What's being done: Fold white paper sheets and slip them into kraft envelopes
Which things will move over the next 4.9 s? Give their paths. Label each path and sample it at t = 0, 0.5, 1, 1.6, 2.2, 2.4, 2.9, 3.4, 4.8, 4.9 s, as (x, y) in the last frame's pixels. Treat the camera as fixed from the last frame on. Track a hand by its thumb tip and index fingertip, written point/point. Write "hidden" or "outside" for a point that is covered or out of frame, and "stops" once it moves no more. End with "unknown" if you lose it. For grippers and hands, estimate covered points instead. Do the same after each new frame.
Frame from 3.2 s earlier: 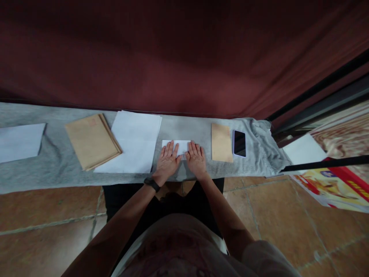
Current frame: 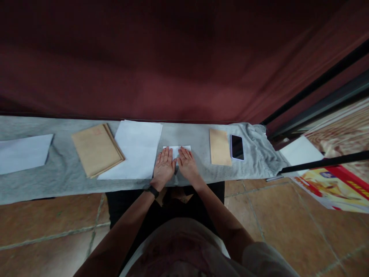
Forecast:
left hand: (174, 161)/(171, 149) (175, 161)/(171, 149) (185, 161)/(184, 152) (176, 159)/(171, 149) (168, 157)/(165, 151) (168, 159)/(166, 152) (173, 154)/(172, 150) (174, 161)/(166, 147) (179, 165)/(176, 154) (178, 165)/(176, 154)
right hand: (179, 159)/(179, 151) (186, 159)/(188, 149) (190, 160)/(190, 151) (190, 160)/(190, 150) (190, 160)/(190, 151) (191, 160)/(190, 151) (185, 162)/(182, 152) (195, 157)/(195, 152) (186, 163)/(183, 156) (182, 163)/(181, 155)

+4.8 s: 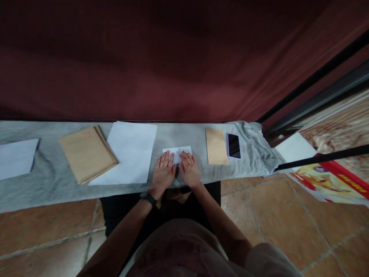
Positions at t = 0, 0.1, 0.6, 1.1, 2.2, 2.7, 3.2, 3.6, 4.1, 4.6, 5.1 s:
right hand: (182, 164)/(180, 156) (178, 165)/(177, 156) (184, 165)/(187, 155) (185, 165)/(188, 155) (185, 165)/(188, 155) (185, 165)/(188, 155) (185, 165)/(188, 155) (185, 165)/(188, 155) (183, 159)/(182, 152) (180, 160)/(183, 150) (183, 154)/(184, 145)

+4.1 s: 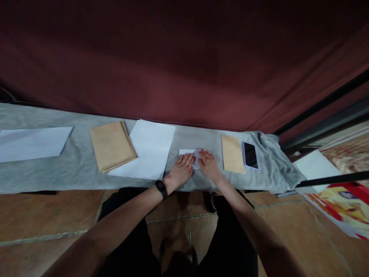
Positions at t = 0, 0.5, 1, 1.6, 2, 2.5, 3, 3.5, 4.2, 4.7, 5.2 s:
left hand: (191, 168)/(193, 158) (189, 161)/(185, 151) (192, 169)/(191, 154) (189, 160)/(190, 151) (191, 160)/(187, 149) (187, 158)/(182, 147) (189, 160)/(189, 150) (189, 158)/(184, 147) (188, 158)/(185, 147) (199, 170)/(196, 156) (199, 169)/(196, 155)
right hand: (199, 161)/(197, 154) (196, 161)/(199, 152) (198, 156)/(200, 147) (193, 160)/(192, 151) (194, 162)/(196, 152) (205, 161)/(207, 152) (193, 161)/(194, 152) (199, 159)/(202, 149) (206, 157)/(206, 153) (205, 157)/(204, 157) (202, 158)/(203, 162)

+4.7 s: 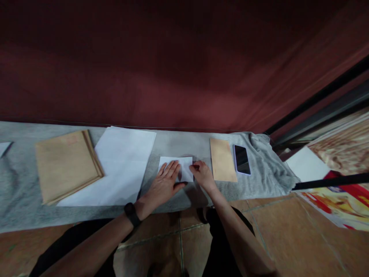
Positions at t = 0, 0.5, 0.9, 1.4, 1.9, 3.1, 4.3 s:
folded white paper sheet: (176, 169) (176, 169) (176, 160) (171, 159) (178, 170) stops
left hand: (184, 184)/(181, 167) (184, 183)/(181, 166) (176, 168)/(178, 157) (168, 158)/(169, 155) (162, 167)/(161, 153) (180, 179)/(177, 164) (175, 175)/(167, 159)
right hand: (191, 167)/(191, 166) (188, 169)/(189, 174) (193, 156)/(186, 162) (188, 162)/(186, 158) (193, 160)/(189, 159) (177, 175)/(175, 163) (191, 169)/(193, 158)

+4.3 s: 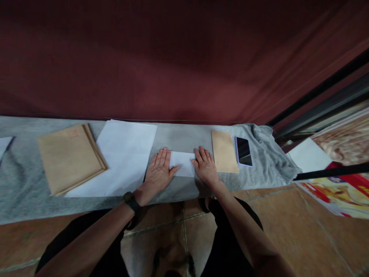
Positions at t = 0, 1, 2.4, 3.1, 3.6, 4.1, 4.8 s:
left hand: (178, 167)/(169, 152) (186, 177)/(190, 167) (188, 180)/(192, 168) (178, 168)/(172, 153) (180, 176)/(181, 162) (172, 173)/(179, 166) (177, 166)/(176, 152)
right hand: (193, 162)/(195, 151) (194, 155)/(195, 154) (185, 161)/(182, 154) (188, 168)/(190, 155) (195, 161)/(194, 151) (193, 161)/(192, 151) (183, 166)/(186, 153)

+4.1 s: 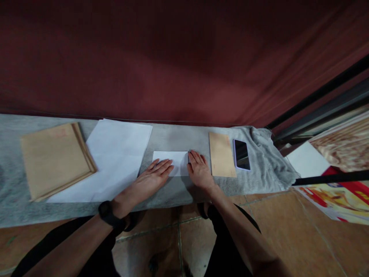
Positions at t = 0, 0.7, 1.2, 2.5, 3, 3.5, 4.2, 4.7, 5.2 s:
left hand: (166, 177)/(174, 169) (172, 169)/(171, 155) (168, 166)/(162, 150) (171, 168)/(169, 153) (168, 166)/(163, 150) (168, 165)/(162, 151) (182, 180)/(182, 165) (185, 190)/(187, 177) (186, 191)/(190, 176)
right hand: (189, 164)/(188, 154) (178, 170)/(182, 156) (184, 168)/(186, 154) (180, 171)/(182, 157) (185, 168)/(186, 156) (188, 167)/(187, 156) (180, 171)/(179, 159) (183, 168)/(183, 156) (185, 166)/(184, 154)

